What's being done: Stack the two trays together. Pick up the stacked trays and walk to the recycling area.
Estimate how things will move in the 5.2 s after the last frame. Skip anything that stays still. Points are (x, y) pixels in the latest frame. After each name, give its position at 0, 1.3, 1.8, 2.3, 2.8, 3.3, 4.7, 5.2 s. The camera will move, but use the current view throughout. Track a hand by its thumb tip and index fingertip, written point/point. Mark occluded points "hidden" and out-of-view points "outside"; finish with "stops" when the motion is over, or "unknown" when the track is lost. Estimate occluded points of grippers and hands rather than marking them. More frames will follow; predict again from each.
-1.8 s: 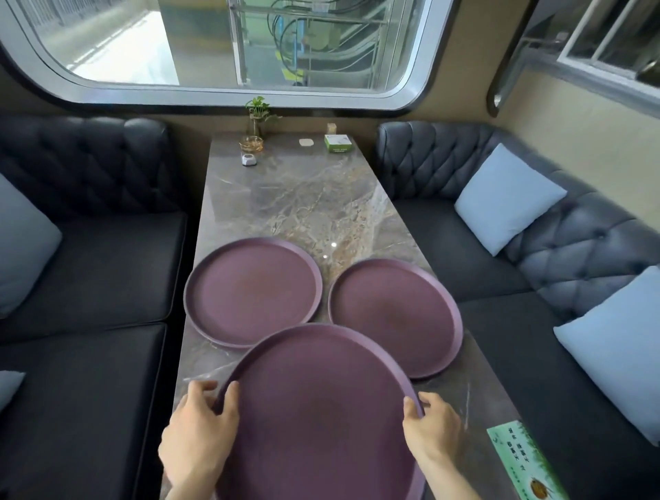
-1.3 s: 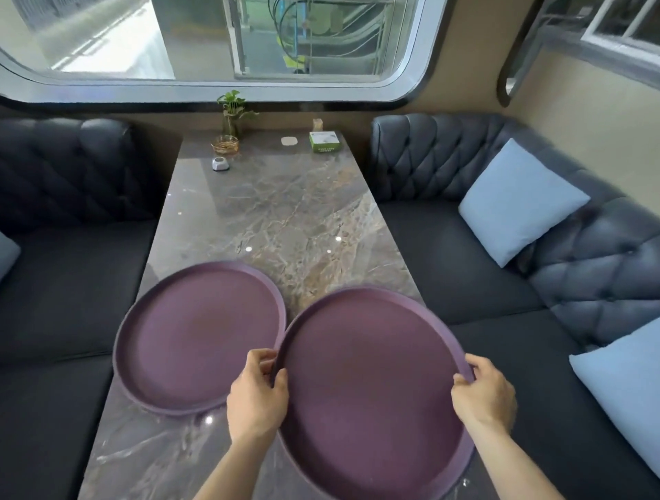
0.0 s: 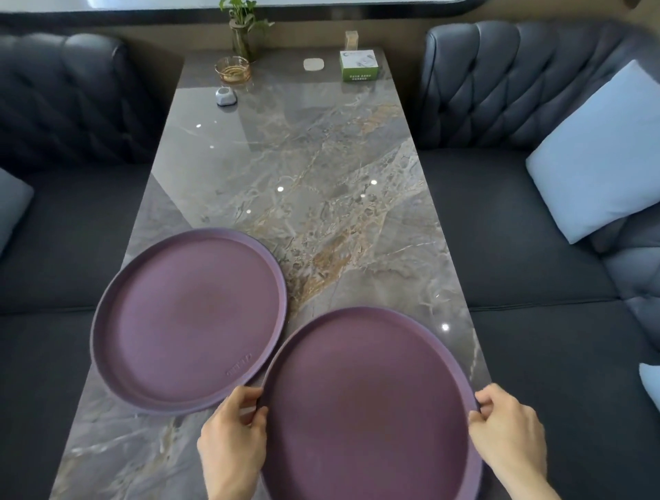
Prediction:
round purple tray: (368, 423) (363, 455) (363, 455) hidden hidden hidden hidden hidden
round purple tray: (189, 320) (178, 326) (294, 378) (347, 448) (345, 456) (346, 455) (349, 454) (339, 438)
left hand: (267, 416)/(267, 399) (96, 348)/(81, 338) (177, 369)/(167, 360) (240, 442)/(240, 426) (237, 450)/(239, 428) (237, 444)/(235, 427) (280, 428)/(233, 425) (219, 396)/(205, 399)
right hand: (478, 420)/(473, 409) (233, 281)/(276, 267) (412, 362)/(418, 360) (460, 443)/(464, 440) (456, 438)/(461, 432) (457, 439)/(460, 443) (432, 425)/(456, 440) (446, 379)/(456, 395)

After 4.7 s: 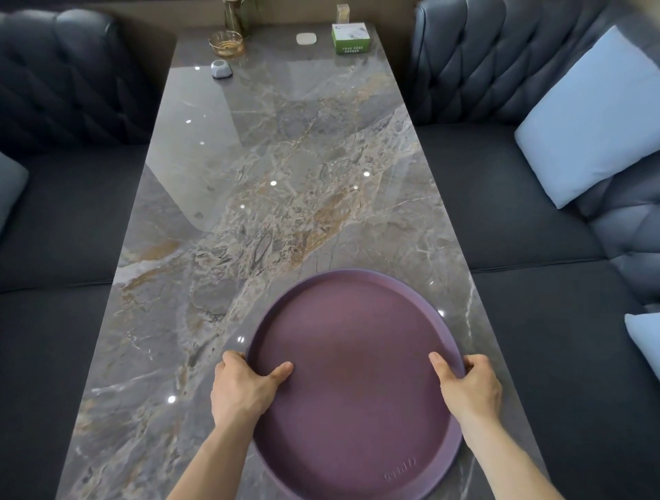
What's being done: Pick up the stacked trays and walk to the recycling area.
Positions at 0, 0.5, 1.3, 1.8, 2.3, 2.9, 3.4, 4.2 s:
round purple tray: (356, 385) (348, 358) (122, 242) hidden hidden hidden hidden hidden
left hand: (291, 361)/(245, 363) (234, 319)/(220, 324) outside unknown
right hand: (433, 353)/(455, 366) (445, 299)/(455, 317) unknown

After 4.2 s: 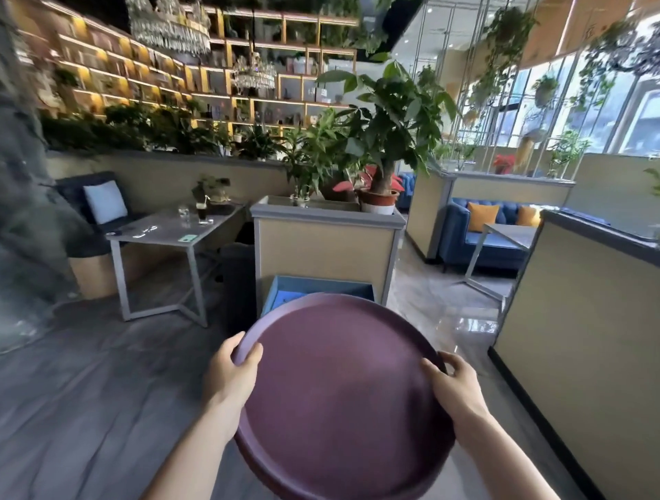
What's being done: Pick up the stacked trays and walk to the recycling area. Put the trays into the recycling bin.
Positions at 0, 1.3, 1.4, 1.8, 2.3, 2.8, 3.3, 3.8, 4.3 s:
round purple tray: (343, 395) (332, 304) (331, 306) (329, 311) stops
left hand: (256, 344)/(245, 332) (296, 299)/(293, 299) (295, 302)/(294, 302) stops
right hand: (420, 360)/(434, 354) (365, 301)/(370, 299) (365, 305)/(368, 302) stops

